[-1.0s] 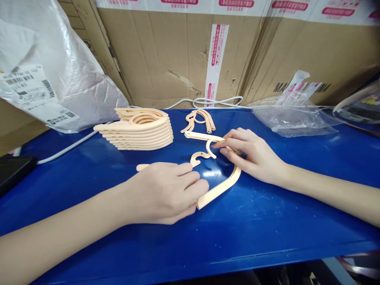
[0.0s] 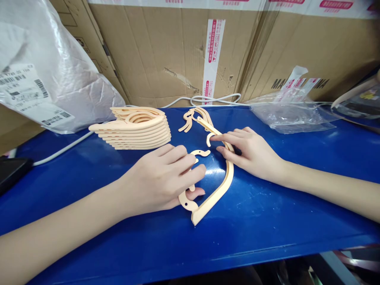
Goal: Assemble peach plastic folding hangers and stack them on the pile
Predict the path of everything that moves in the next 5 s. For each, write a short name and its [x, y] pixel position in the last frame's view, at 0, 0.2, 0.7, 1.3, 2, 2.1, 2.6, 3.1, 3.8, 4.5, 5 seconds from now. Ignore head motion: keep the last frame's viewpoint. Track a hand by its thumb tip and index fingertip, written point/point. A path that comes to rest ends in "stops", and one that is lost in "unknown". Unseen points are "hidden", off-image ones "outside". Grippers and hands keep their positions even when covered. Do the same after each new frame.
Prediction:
peach plastic folding hanger body: [218, 174] [218, 174] [217, 169] [217, 166] [212, 160] [211, 160] [215, 169] [218, 181] [201, 173] [193, 177] [187, 170]
peach plastic hanger hook: [199, 153] [199, 153] [199, 153] [199, 153] hidden hidden hidden [205, 153] [246, 143] [260, 174] [239, 160]
left hand: [203, 186]/[197, 171] [202, 187]/[204, 175] [187, 182]/[216, 179] [200, 189]/[212, 180] [192, 176]/[206, 174] [191, 175]/[206, 174] [193, 180]/[206, 182] [191, 184]/[209, 184] [193, 170]/[197, 169] [189, 168]/[199, 163] [180, 158]/[195, 160]
right hand: [220, 149]/[211, 142] [220, 149]/[211, 142] [219, 148]/[211, 143] [218, 150]/[209, 145] [217, 157]/[205, 151] [217, 161]/[206, 155] [223, 150]/[211, 148] [217, 157]/[213, 158] [244, 116]/[250, 108] [216, 173]/[209, 175] [219, 160]/[208, 144]

